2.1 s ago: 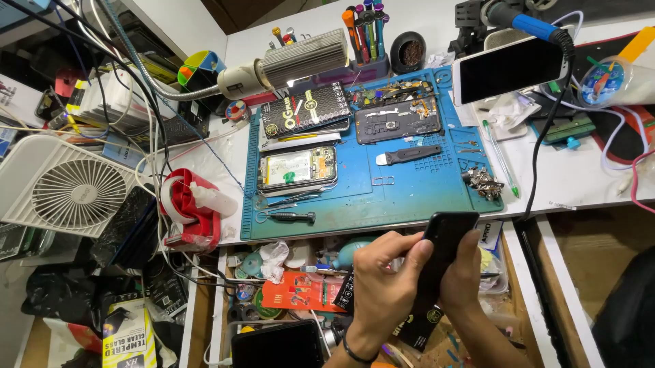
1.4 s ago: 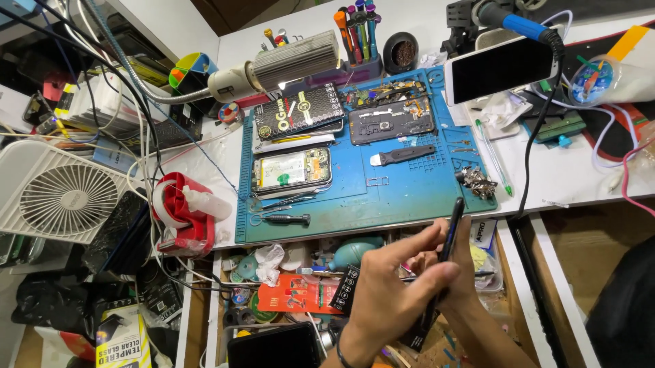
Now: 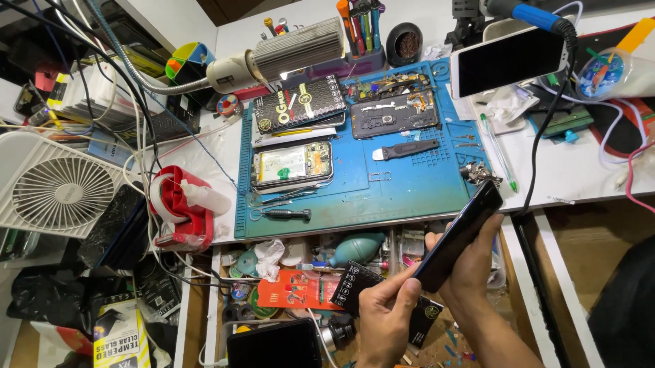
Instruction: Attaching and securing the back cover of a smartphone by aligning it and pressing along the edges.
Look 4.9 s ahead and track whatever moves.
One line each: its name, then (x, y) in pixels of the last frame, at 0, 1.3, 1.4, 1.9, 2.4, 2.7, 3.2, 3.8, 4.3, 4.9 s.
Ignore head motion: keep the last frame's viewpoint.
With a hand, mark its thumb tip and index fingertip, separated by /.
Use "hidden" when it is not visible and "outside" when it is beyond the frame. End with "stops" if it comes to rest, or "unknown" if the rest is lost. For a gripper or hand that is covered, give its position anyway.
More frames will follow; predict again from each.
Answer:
black smartphone with cracked screen: (456, 237) (419, 223) (420, 222) (419, 223) (410, 223) (405, 219) (404, 217) (413, 228) (426, 245) (436, 252)
left hand: (416, 279)/(422, 260) (402, 268)/(393, 235) (396, 268)/(390, 237) (401, 266)/(398, 235) (403, 238)/(403, 215) (404, 224)/(402, 191) (404, 222)/(399, 185) (391, 251)/(397, 226) (406, 249)/(409, 231) (415, 254)/(416, 251)
right hand: (505, 218)/(449, 239) (415, 237)/(419, 210) (417, 235)/(421, 210) (417, 233)/(425, 213) (403, 237)/(404, 215) (398, 238)/(400, 208) (398, 242)/(395, 205) (410, 236)/(405, 219) (423, 250)/(418, 229) (432, 263)/(424, 244)

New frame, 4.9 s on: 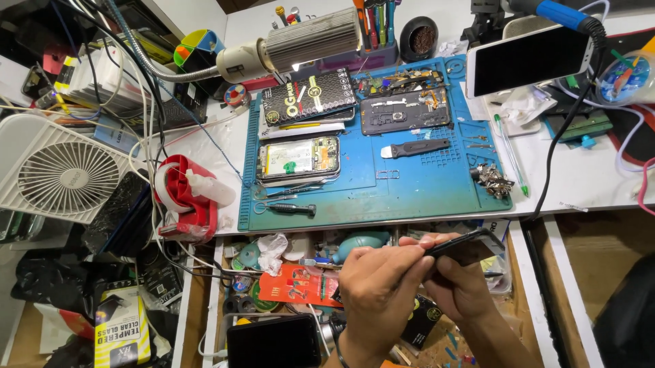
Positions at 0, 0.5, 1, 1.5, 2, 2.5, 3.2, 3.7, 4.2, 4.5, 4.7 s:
black smartphone with cracked screen: (445, 254) (445, 253) (444, 250) (413, 265) (407, 261) (401, 257) (403, 254) (420, 271) (410, 273) (414, 277) (421, 282)
left hand: (425, 254)/(426, 252) (435, 248)/(431, 236) (432, 246)/(436, 235) (407, 263)/(405, 261) (403, 259)/(409, 250) (404, 255)/(404, 254) (396, 253)/(397, 246) (425, 268)/(426, 268) (399, 283)/(397, 264) (394, 301)/(401, 275) (404, 317)/(409, 283)
right hand: (439, 264)/(432, 244) (428, 257)/(436, 210) (430, 254)/(432, 229) (441, 277)/(441, 257) (420, 269)/(424, 256) (424, 264)/(432, 254) (413, 265)/(418, 246) (409, 280)/(413, 268) (435, 266)/(427, 253) (429, 263)/(421, 255) (427, 258)/(418, 256)

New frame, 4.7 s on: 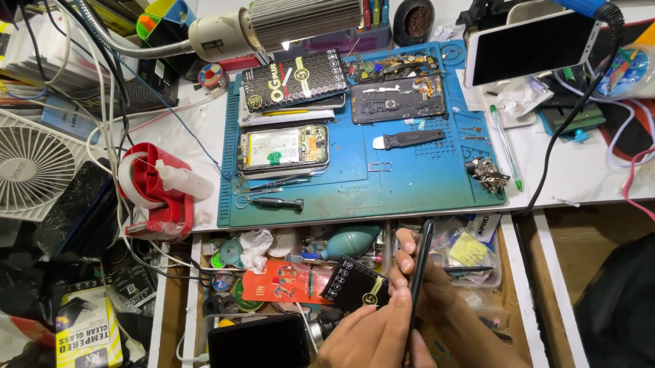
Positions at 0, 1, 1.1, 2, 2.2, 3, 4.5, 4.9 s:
black smartphone with cracked screen: (417, 284) (401, 288) (401, 292) (400, 282) (399, 273) (382, 242) (385, 229) (390, 229)
left hand: (402, 325)/(408, 289) (391, 278)/(384, 217) (392, 284)/(385, 218) (389, 263)/(369, 278) (383, 253)/(382, 251) (399, 267)/(367, 216) (402, 257)/(374, 222) (408, 253)/(376, 195)
right hand: (421, 256)/(410, 253) (403, 248)/(383, 223) (401, 253)/(382, 219) (405, 254)/(397, 227) (390, 250)/(398, 213) (397, 249)/(369, 218) (408, 238)/(426, 192) (408, 242)/(428, 191)

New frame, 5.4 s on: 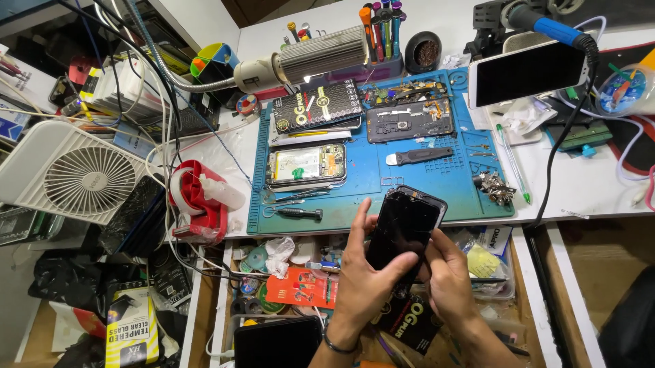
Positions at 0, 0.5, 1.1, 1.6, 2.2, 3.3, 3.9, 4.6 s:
black smartphone with cracked screen: (403, 237) (431, 256) (423, 271) (408, 274) (399, 273) (434, 261) (424, 263) (436, 246)
left hand: (411, 255)/(366, 198) (380, 245)/(376, 227) (405, 255)/(381, 275) (385, 243)/(364, 268) (371, 231)/(357, 257) (418, 298)/(392, 313) (401, 282)/(377, 298) (403, 293)/(385, 308)
right hand: (427, 243)/(415, 232) (447, 238)/(425, 228) (452, 246)/(439, 262) (430, 256)/(409, 246) (419, 260)/(399, 248) (458, 237)/(447, 252) (448, 245)/(419, 234) (464, 228)/(433, 219)

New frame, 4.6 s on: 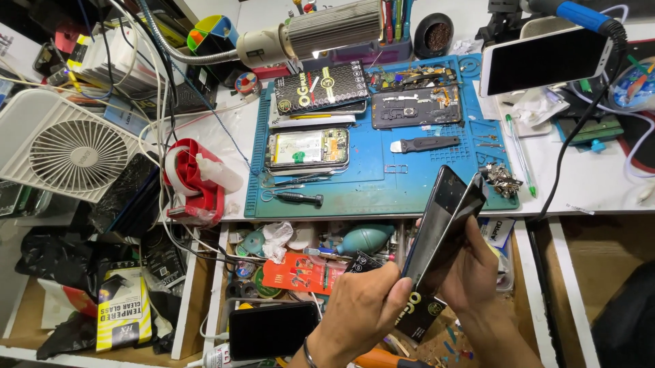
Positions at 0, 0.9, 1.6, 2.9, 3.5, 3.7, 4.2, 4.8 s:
black smartphone with cracked screen: (440, 235) (455, 218) (473, 217) (479, 227) (453, 246) (437, 242) (397, 230) (357, 223)
left hand: (406, 281)/(386, 296) (394, 252)/(375, 278) (416, 259)/(408, 290) (457, 312)/(453, 278) (427, 282)/(406, 302) (410, 236)/(388, 264) (391, 230)/(401, 228) (340, 209)/(365, 210)
right hand: (469, 218)/(437, 207) (476, 214)/(446, 201) (497, 219)/(479, 198) (499, 215)/(471, 204) (471, 242)/(430, 238) (457, 233)/(429, 227) (429, 233)/(405, 204) (413, 273)/(414, 283)

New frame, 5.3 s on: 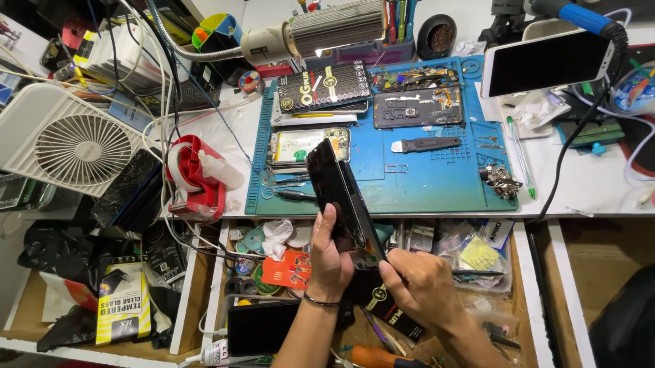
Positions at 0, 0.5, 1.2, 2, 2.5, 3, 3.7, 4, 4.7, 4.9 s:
black smartphone with cracked screen: (346, 210) (367, 217) (397, 241) (430, 241) (420, 244) (425, 239) (425, 238) (455, 226) (446, 235) (441, 238)
small SIM card tray: (397, 169) (397, 169) (397, 169) (397, 169) (397, 169) (397, 169) (397, 169) (397, 169) (421, 182) (420, 189)
left hand: (331, 205)/(342, 200) (359, 224)/(374, 218) (390, 243)/(389, 252) (406, 243)/(404, 239) (403, 249)/(395, 228) (439, 280)/(430, 233) (402, 249)/(403, 251) (385, 169)/(389, 160) (414, 192)/(415, 188) (412, 190)/(416, 191)
right hand: (385, 264)/(399, 284) (400, 252)/(409, 275) (446, 221)/(408, 198) (477, 211)/(418, 199) (470, 215)/(412, 210) (478, 212)/(409, 205) (426, 217)/(416, 204) (467, 208)/(440, 199) (455, 213)/(438, 207) (449, 215)/(433, 204)

